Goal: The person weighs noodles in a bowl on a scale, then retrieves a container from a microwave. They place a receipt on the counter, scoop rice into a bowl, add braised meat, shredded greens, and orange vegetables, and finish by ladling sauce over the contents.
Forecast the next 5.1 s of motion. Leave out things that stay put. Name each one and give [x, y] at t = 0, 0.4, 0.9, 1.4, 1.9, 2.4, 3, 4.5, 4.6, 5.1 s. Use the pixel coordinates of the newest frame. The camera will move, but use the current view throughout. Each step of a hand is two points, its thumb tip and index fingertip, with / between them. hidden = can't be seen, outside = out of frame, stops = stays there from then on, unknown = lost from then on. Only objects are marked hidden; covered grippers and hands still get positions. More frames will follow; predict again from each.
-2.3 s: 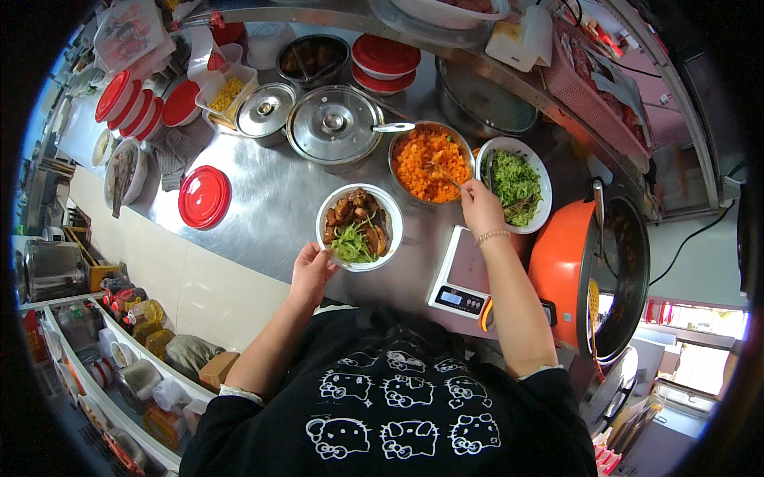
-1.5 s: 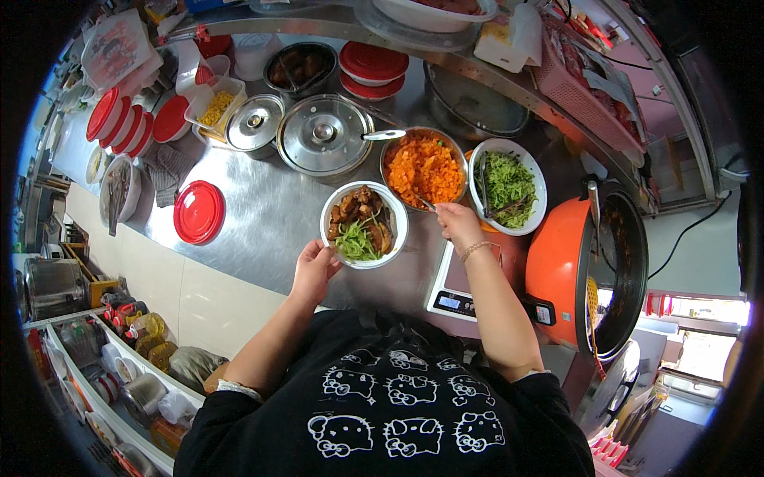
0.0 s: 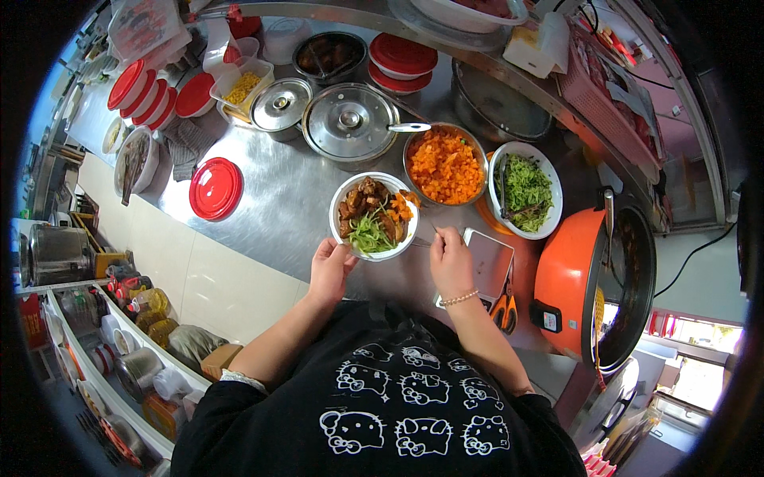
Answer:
white bowl of meat and vegetables: [374, 216] [375, 215] [376, 215] [377, 214] [377, 215] [377, 215] [376, 214] [495, 269] [494, 265] [523, 281]
small metal spoon: [423, 216] [431, 196] [444, 191] [447, 200] [427, 202] [427, 220] [427, 227] [459, 190] stops
left hand: [344, 242]/[344, 245] [345, 241]/[344, 244] [346, 241]/[345, 243] [347, 241]/[346, 243] [346, 242]/[345, 245] [346, 240]/[345, 243] [344, 239]/[345, 244] [459, 278]/[457, 263] [460, 276]/[457, 259] [456, 270]/[456, 246]
right hand: [435, 238]/[438, 232] [446, 220]/[450, 217] [450, 202]/[453, 202] [457, 212]/[455, 215] [438, 222]/[441, 222] [441, 238]/[445, 234] [441, 246]/[444, 242] [498, 294]/[496, 289] [497, 292]/[496, 287] [545, 359]/[549, 358]

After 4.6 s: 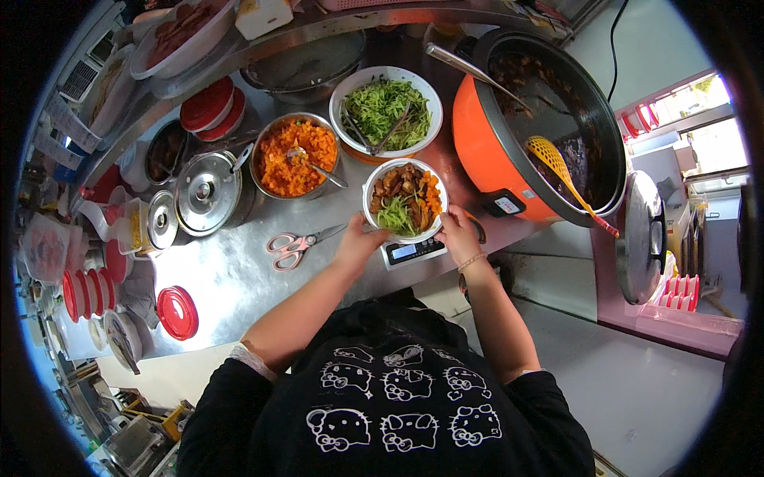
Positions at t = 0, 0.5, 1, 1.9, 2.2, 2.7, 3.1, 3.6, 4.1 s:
white bowl of meat and vegetables: [405, 200] [424, 199] stops
yellow slotted spoon with red handle tip: [566, 180] [566, 180] [567, 176] [524, 163] [511, 127] stops
long steel ladle: [492, 82] [492, 82] [492, 82] [560, 81] [624, 144] [638, 187] [619, 193] [606, 200] [609, 199]
left hand: [388, 231]/[376, 218] [370, 233]/[354, 214] [558, 244]/[576, 200] [504, 171]/[498, 165] [476, 125]/[474, 125] [474, 110]/[474, 113] [482, 114]/[482, 118] stops
right hand: [441, 215]/[438, 210] [533, 244]/[538, 239] [594, 212]/[598, 208] [548, 61]/[550, 61] [665, 151]/[657, 154] [647, 255]/[651, 244] [645, 259]/[644, 256] [643, 247]/[636, 245] [645, 242]/[639, 240]

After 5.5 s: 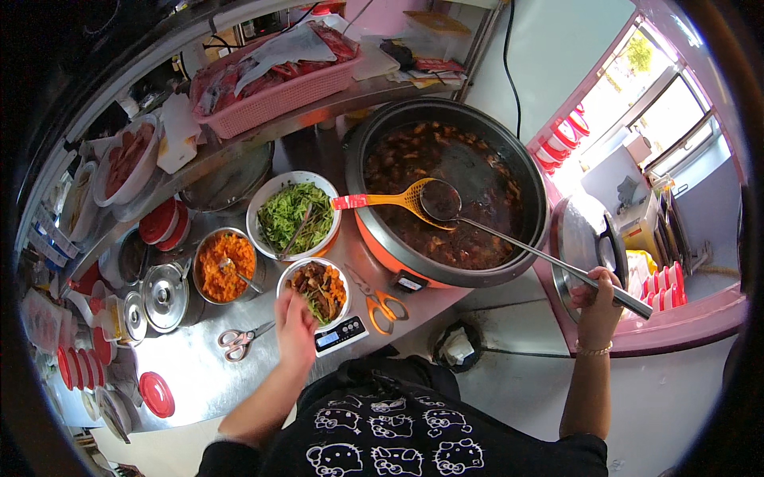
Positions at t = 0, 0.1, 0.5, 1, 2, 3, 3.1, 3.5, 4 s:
white bowl of meat and vegetables: [314, 293] [314, 293] [312, 294] [332, 299] [348, 289] [343, 288] [342, 288] [343, 282] [347, 279]
long steel ladle: [531, 249] [536, 249] [541, 246] [540, 257] [504, 291] [463, 302] [462, 304] [519, 264] [511, 260]
left hand: [297, 299]/[294, 292] [285, 334]/[285, 334] [297, 330]/[299, 330] [313, 324]/[313, 327] [328, 308]/[327, 311] [324, 308]/[324, 311] [324, 307]/[324, 310] stops
right hand: [606, 273]/[592, 274] [609, 272]/[595, 275] [625, 272]/[610, 274] [634, 286]/[618, 287] [637, 317]/[618, 327] [539, 429]/[555, 409] [531, 440]/[547, 422] [629, 315]/[618, 317] [549, 304]/[548, 306]

